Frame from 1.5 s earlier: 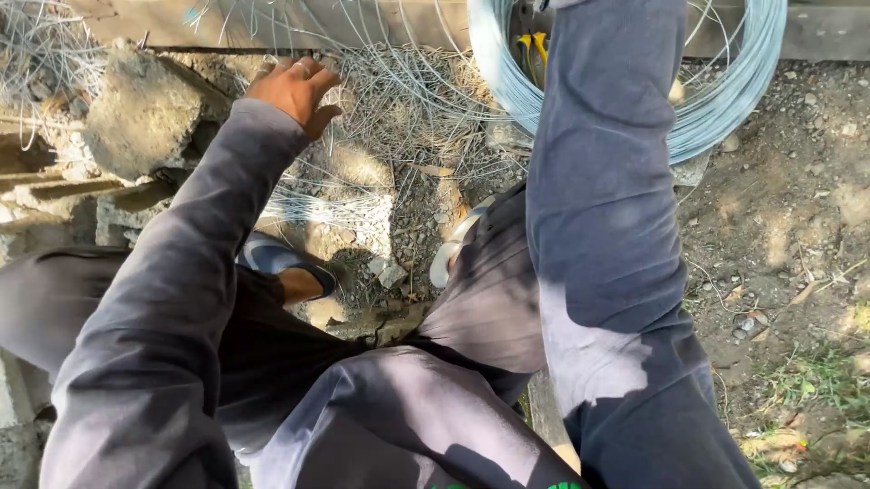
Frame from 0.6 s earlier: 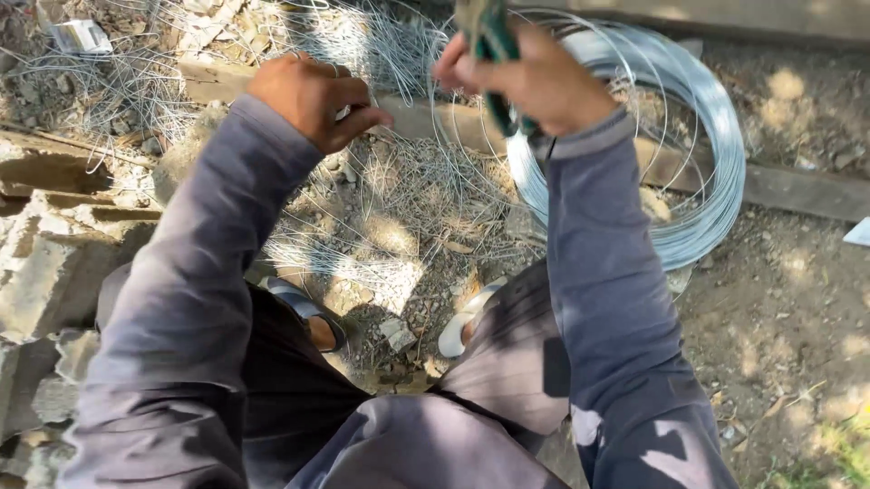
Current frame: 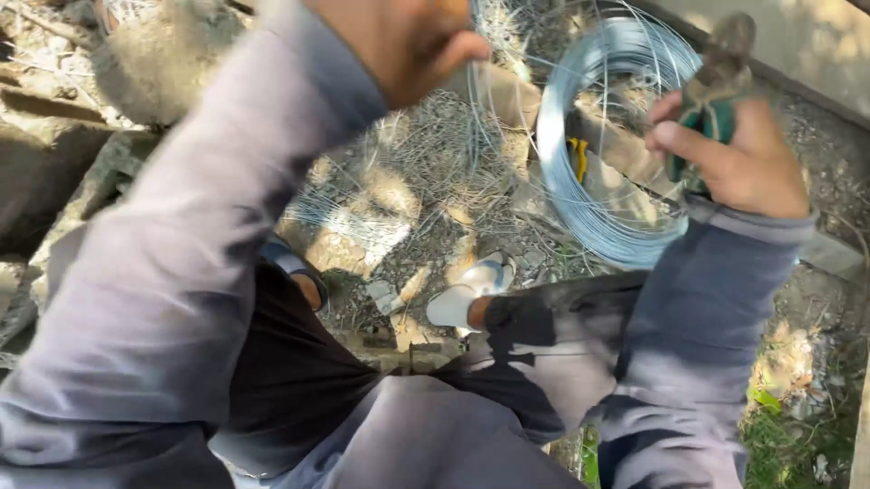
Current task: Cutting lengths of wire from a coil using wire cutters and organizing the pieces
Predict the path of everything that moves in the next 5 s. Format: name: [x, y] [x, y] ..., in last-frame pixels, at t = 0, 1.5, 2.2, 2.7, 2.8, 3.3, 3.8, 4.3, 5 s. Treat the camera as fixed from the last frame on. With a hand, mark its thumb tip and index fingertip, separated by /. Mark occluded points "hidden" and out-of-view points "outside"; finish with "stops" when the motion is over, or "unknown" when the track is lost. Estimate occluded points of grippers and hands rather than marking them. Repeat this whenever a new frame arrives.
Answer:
green-handled wire cutters: [710, 106] [674, 113] [584, 93] [542, 78] [536, 72] [481, 24] [416, 51] [471, 112] [432, 115]
length of silver wire: hidden [480, 97] [544, 12] outside outside outside [627, 4] outside outside
left hand: [486, 30]/[440, 43] [425, 76]/[394, 86] [511, 43]/[505, 19] [550, 171]/[527, 94] [552, 163]/[524, 90] [494, 110]/[474, 52] [409, 121]/[418, 72] [419, 187]/[477, 117] [401, 173]/[420, 143]
right hand: [651, 146]/[640, 127] [651, 146]/[653, 129] [551, 129]/[543, 114] [523, 95]/[529, 48] [526, 87]/[533, 43] [609, 84]/[608, 27] [605, 87]/[594, 44] [616, 81]/[619, 24] [575, 102]/[556, 65]

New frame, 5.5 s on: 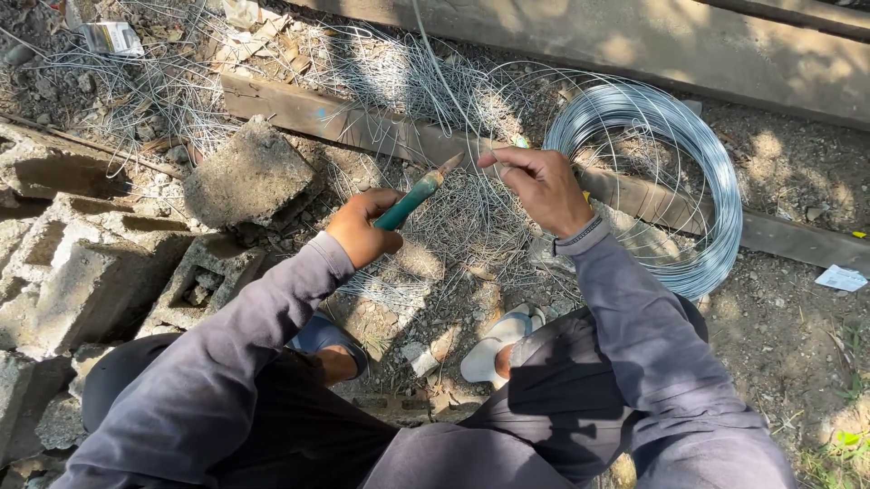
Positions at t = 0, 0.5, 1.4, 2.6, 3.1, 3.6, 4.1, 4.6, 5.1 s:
green-handled wire cutters: [419, 193] [419, 192] [425, 191] [437, 293] [429, 257] [407, 251] [405, 233] [405, 220] [408, 219]
length of silver wire: [453, 98] [475, 155] [471, 154] [463, 276] [456, 237] [447, 228] [439, 202] stops
left hand: [400, 245]/[411, 212] [399, 244]/[409, 222] [417, 226]/[401, 195] [449, 323]/[426, 326] [451, 276]/[424, 291] [418, 276]/[410, 279] [429, 261]/[415, 264] [426, 242]/[417, 257] [424, 245]/[420, 259]
right hand: [511, 175]/[481, 160] [498, 184]/[472, 179] [495, 191]/[470, 189] [483, 276]/[475, 282] [479, 242]/[469, 243] [471, 236]/[474, 245] [455, 230]/[459, 233] [461, 222]/[459, 224] [461, 223]/[451, 223]

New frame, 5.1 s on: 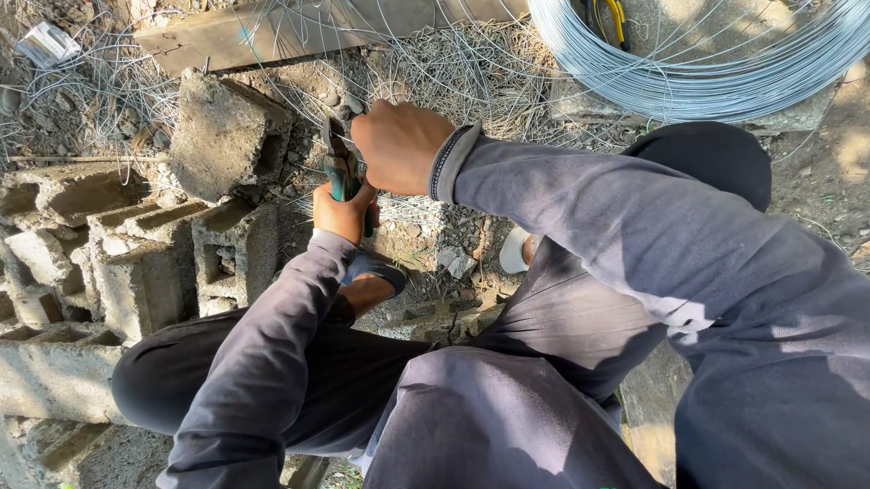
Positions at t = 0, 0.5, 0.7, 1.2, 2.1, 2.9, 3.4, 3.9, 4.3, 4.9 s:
green-handled wire cutters: [341, 164] [344, 164] [344, 165] [347, 167] [344, 176] [382, 208] [416, 206] [426, 198] [400, 172] [445, 178]
length of silver wire: [347, 137] [349, 137] [348, 137] [351, 139] [376, 165] [436, 54] [398, 183] outside [307, 69] [343, 89]
left hand: [376, 183]/[375, 202] [372, 186]/[371, 202] [371, 186]/[370, 206] [371, 191]/[372, 209] [341, 184]/[324, 181] [352, 196]/[328, 187] [390, 196]/[369, 187] [403, 198]/[383, 191] [391, 195]/[384, 194] [460, 171]/[482, 193]
right hand: [384, 149]/[375, 154] [389, 152]/[371, 151] [389, 153]/[371, 151] [389, 154]/[377, 154] [388, 168]/[400, 180] [438, 200]/[330, 137] [147, 92]/[377, 133] [161, 53]/[353, 93] [281, 4]/[313, 30] [403, 279]/[431, 203]

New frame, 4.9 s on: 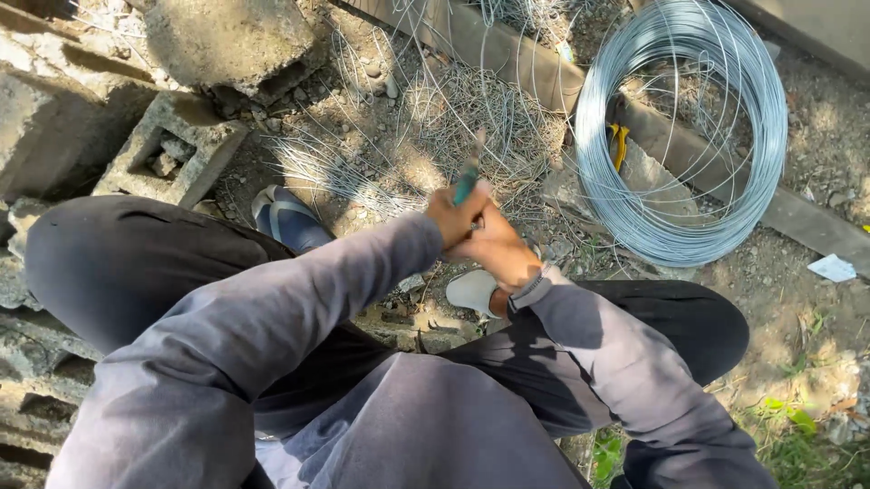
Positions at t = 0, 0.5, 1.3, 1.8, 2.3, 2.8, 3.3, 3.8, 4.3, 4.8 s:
green-handled wire cutters: [468, 179] [512, 214] [485, 239] [482, 245] [477, 244] [473, 245] [457, 239] [455, 243] [451, 242] [444, 241]
length of silver wire: [513, 68] [479, 76] [339, 124] [346, 136] [337, 138] [341, 134] [290, 159] [281, 165] [274, 164] [278, 158]
left hand: [494, 184]/[483, 209] [477, 202]/[464, 190] [466, 183]/[480, 190] [465, 197]/[478, 197] [460, 189]/[469, 192] [449, 187]/[461, 192] [422, 209]/[431, 213] [420, 217]/[428, 221] [415, 220]/[425, 225] [410, 220]/[415, 227]
right hand: [423, 249]/[457, 195] [482, 265]/[489, 216] [470, 292]/[468, 226] [467, 297]/[465, 226] [461, 293]/[459, 227] [459, 293]/[455, 236] [433, 257]/[431, 254] [430, 255]/[435, 265] stops

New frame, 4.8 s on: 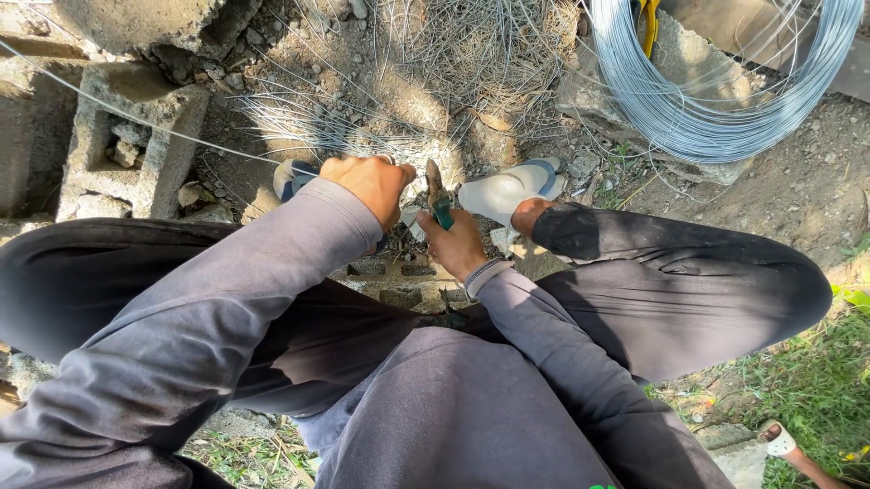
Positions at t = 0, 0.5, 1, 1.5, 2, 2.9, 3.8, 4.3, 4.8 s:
green-handled wire cutters: [438, 197] [479, 213] [484, 197] [468, 201] [472, 187] [474, 203] [516, 200] [691, 132] outside
length of silver wire: [211, 145] [286, 105] [325, 122] hidden hidden hidden hidden hidden hidden
long strand of silver wire: hidden hidden hidden hidden hidden [483, 87] outside hidden hidden
left hand: [388, 187]/[398, 190] [386, 163]/[385, 169] [392, 161]/[393, 161] [507, 62]/[522, 55] [517, 86]/[537, 62] [503, 94]/[509, 87] [445, 37]/[447, 35] outside [449, 135]/[441, 146]
right hand: [427, 213]/[427, 233] [476, 183]/[475, 200] [474, 180]/[468, 198] [466, 179]/[456, 191] [467, 172]/[453, 179] [480, 168]/[467, 185] [550, 178]/[513, 158] [645, 151]/[641, 140] outside

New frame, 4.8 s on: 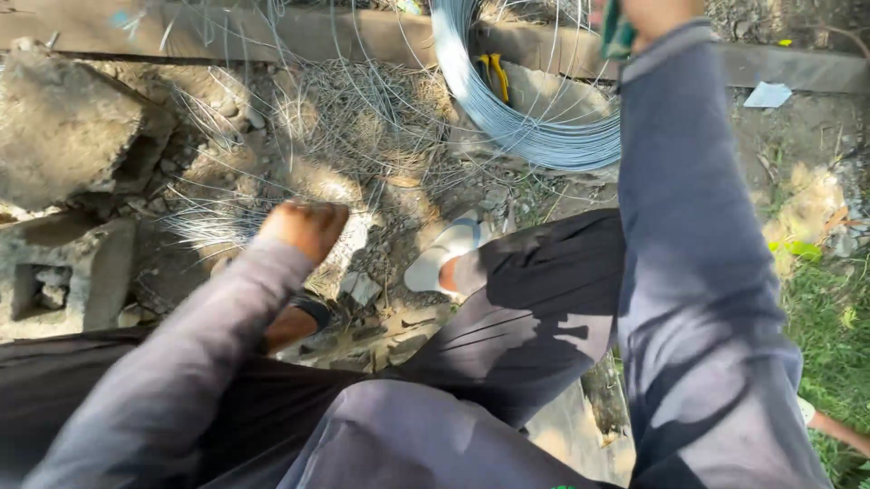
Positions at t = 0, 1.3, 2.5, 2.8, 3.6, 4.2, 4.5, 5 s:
green-handled wire cutters: [616, 27] outside outside outside outside outside outside outside
long strand of silver wire: hidden outside [132, 35] [93, 33] outside outside [254, 2] outside
left hand: [338, 214]/[336, 224] [316, 118]/[321, 108] outside outside [126, 24]/[107, 54] outside/[183, 25] [158, 7]/[156, 43] [107, 18]/[101, 0]

